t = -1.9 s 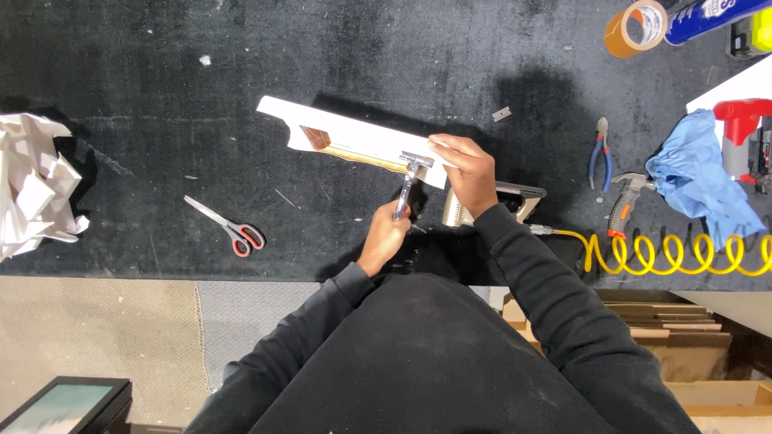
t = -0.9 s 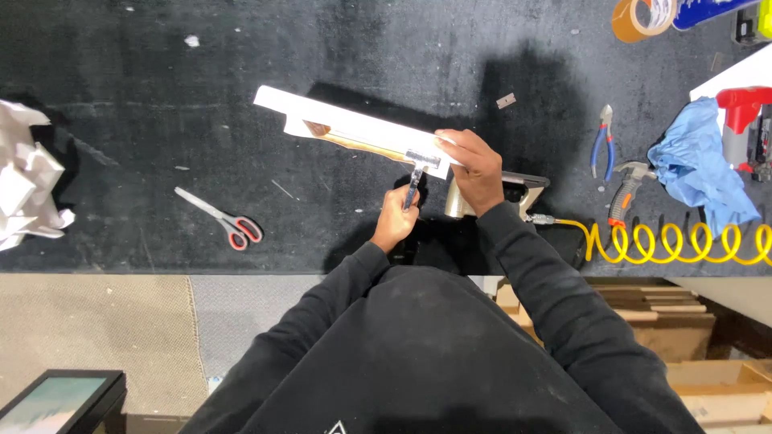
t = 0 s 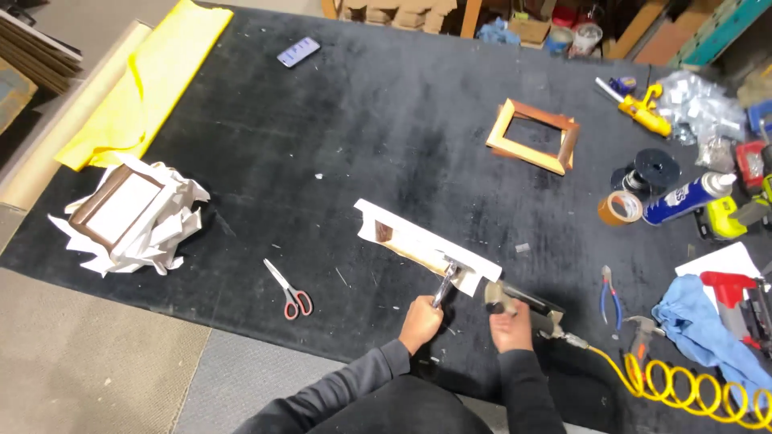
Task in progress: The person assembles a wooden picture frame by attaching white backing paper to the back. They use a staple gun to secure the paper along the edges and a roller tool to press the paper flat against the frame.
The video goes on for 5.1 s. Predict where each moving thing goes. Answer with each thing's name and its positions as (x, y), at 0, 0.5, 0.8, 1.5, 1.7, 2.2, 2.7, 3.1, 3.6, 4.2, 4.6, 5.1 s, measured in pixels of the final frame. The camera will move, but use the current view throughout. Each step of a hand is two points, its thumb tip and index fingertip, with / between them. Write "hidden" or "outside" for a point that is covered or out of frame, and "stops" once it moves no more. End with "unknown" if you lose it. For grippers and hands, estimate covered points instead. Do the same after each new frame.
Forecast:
metal wide-jaw canvas pliers: (446, 283) (448, 276) (448, 280) (446, 289) (449, 285) (453, 280) (456, 283) (444, 300) (385, 287) (385, 267) (383, 263) (386, 269)
pneumatic staple gun with yellow coiled hose: (521, 309) (547, 307) (520, 290) (483, 250) (491, 253) (547, 320) (535, 324) (556, 324) stops
left hand: (437, 309)/(438, 315) (438, 304)/(434, 307) (439, 307)/(441, 311) (444, 312)/(446, 310) (443, 312)/(446, 313) (447, 310)/(446, 315) (454, 313)/(455, 317) (441, 330)/(439, 324) (390, 323)/(389, 313) (392, 300)/(389, 287) (391, 292)/(389, 292) (386, 298)/(387, 300)
right hand: (511, 298)/(507, 299) (526, 314)/(530, 303) (495, 300)/(496, 281) (460, 272)/(464, 258) (473, 271)/(476, 257) (544, 310)/(541, 333) (527, 328)/(531, 350) (417, 253)/(413, 220) (419, 246)/(416, 229) stops

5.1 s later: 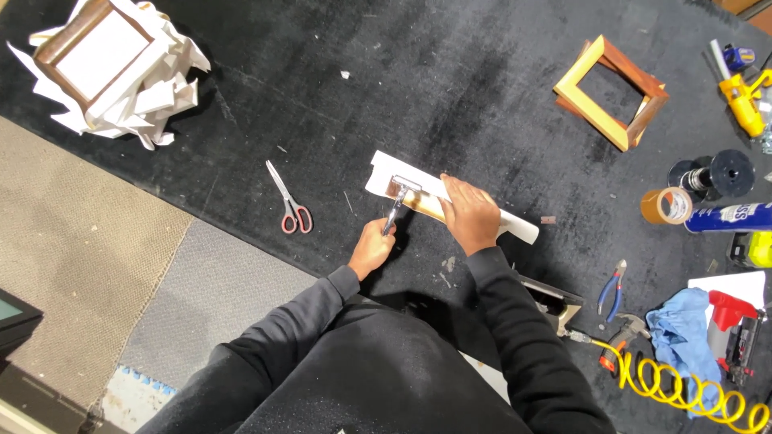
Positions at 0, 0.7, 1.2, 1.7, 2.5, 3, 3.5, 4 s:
metal wide-jaw canvas pliers: (396, 207) (395, 211) (395, 205) (394, 208) (395, 210) (392, 228) (390, 227) (396, 212)
pneumatic staple gun with yellow coiled hose: (552, 305) (552, 305) (552, 305) (541, 296) (478, 255) (426, 188) (416, 168) (481, 248)
right hand: (439, 197)/(444, 178) (438, 199)/(444, 179) (451, 288)/(448, 287) (538, 291)/(531, 294) (443, 275)/(456, 240) (402, 206)/(412, 184) (390, 187)/(406, 173) (457, 260)/(470, 235)

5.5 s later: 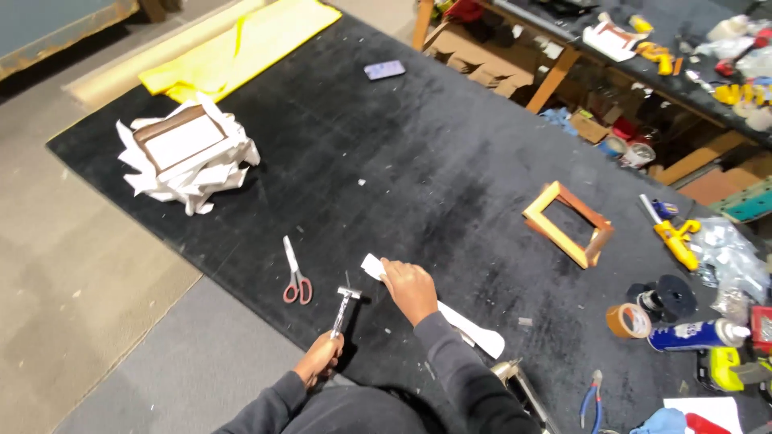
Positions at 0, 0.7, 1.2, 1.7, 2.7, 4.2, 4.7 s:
wooden frame with white canvas backing: (434, 307) (434, 282) (422, 289) (429, 293) (430, 311) (428, 304) (427, 304)
metal wide-jaw canvas pliers: (341, 316) (338, 308) (329, 256) (372, 249) (413, 320) (421, 316) (421, 318)
left hand: (337, 347)/(335, 346) (334, 342)/(333, 338) (358, 270)/(358, 270) (402, 272)/(392, 267) (399, 369)/(404, 349) (410, 341)/(413, 340) (412, 335)/(413, 335)
right hand: (383, 273)/(386, 260) (411, 265)/(402, 232) (461, 276)/(487, 255) (456, 297)/(481, 279) (463, 302)/(460, 303) (456, 301)/(458, 308) (461, 301)/(458, 310)

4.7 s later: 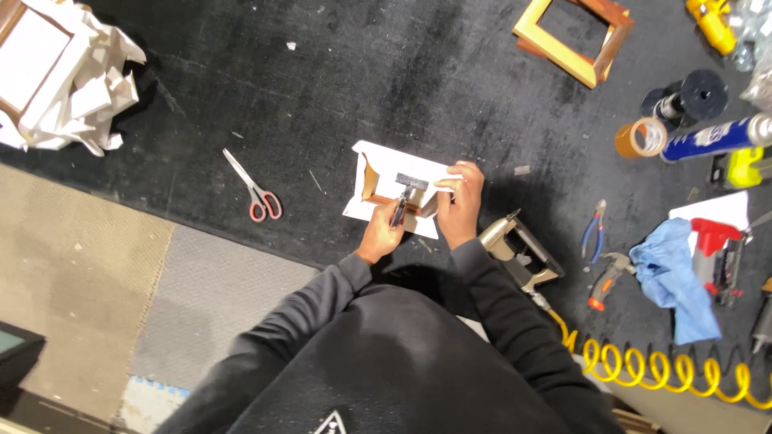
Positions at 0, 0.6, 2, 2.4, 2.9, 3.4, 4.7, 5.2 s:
metal wide-jaw canvas pliers: (403, 203) (397, 220) (397, 218) (400, 217) (397, 220) hidden (396, 197) (393, 192)
pneumatic staple gun with yellow coiled hose: (521, 252) (521, 252) (521, 252) (504, 250) (421, 257) (408, 226) (515, 244) (515, 244)
left hand: (398, 222)/(398, 222) (393, 247)/(392, 247) (390, 245)/(393, 247) (393, 244)/(396, 246) (396, 242)/(398, 244) (398, 238)/(406, 239) (392, 226)/(393, 226) (391, 223)/(390, 224)
right hand: (441, 178)/(439, 188) (441, 195)/(435, 204) (496, 272)/(514, 244) (487, 277)/(499, 249) (417, 301)/(427, 257) (403, 263)/(411, 233) (463, 192)/(471, 193) (473, 189)/(474, 203)

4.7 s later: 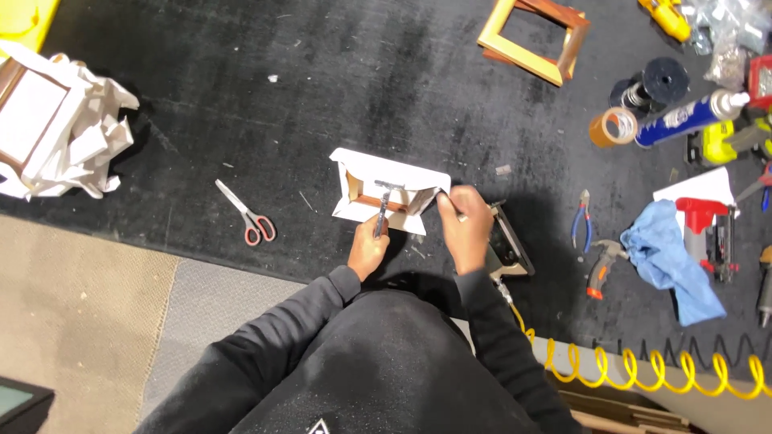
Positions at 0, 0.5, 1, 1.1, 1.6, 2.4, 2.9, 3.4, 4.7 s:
wooden frame with white canvas backing: (386, 188) (388, 189) (390, 189) (391, 187) (386, 182) (380, 171) (375, 166) (388, 167) (384, 177)
metal wide-jaw canvas pliers: (382, 209) (380, 205) (399, 207) (402, 206) (407, 207) (407, 205) (405, 195) (415, 192) (399, 218)
pneumatic staple gun with yellow coiled hose: (507, 245) (507, 245) (507, 245) (507, 245) (507, 245) (507, 245) (507, 245) (507, 245) (421, 219)
left hand: (382, 237)/(383, 237) (380, 234)/(380, 235) (404, 253)/(405, 240) (406, 254)/(407, 241) (409, 252)/(409, 240) (402, 226)/(406, 223) (397, 221)/(402, 219) (405, 218)/(409, 217) (397, 239)/(401, 240)
right hand: (444, 196)/(451, 197) (452, 192)/(454, 205) (449, 197)/(451, 205) (450, 198)/(450, 204) (442, 190)/(443, 199) (469, 222)/(402, 254) (338, 328)/(296, 308) (470, 260)/(494, 230) (413, 250)/(427, 222)

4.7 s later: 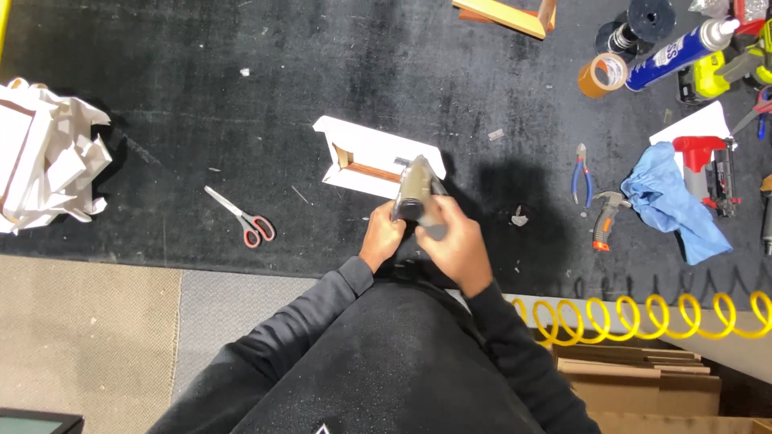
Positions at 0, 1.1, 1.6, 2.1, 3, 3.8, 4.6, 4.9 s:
wooden frame with white canvas backing: (376, 159) (381, 138) (387, 113) (386, 126) (390, 163) stops
metal wide-jaw canvas pliers: (398, 199) (379, 166) (320, 199) (347, 184) (316, 116) (371, 205) (357, 173) (358, 175)
pneumatic staple gun with yellow coiled hose: (421, 197) (503, 200) stops
left hand: (399, 220)/(403, 220) (385, 211)/(388, 197) (331, 240)/(330, 230) (350, 230)/(355, 214) (334, 142)/(325, 129) (370, 243)/(369, 216) (372, 203)/(369, 197) (366, 199)/(368, 199)
right hand: (418, 229)/(428, 199) (408, 157)/(394, 106) (421, 103)/(427, 75) (413, 91)/(397, 64) (406, 154)/(382, 131) (405, 150)/(385, 123) stops

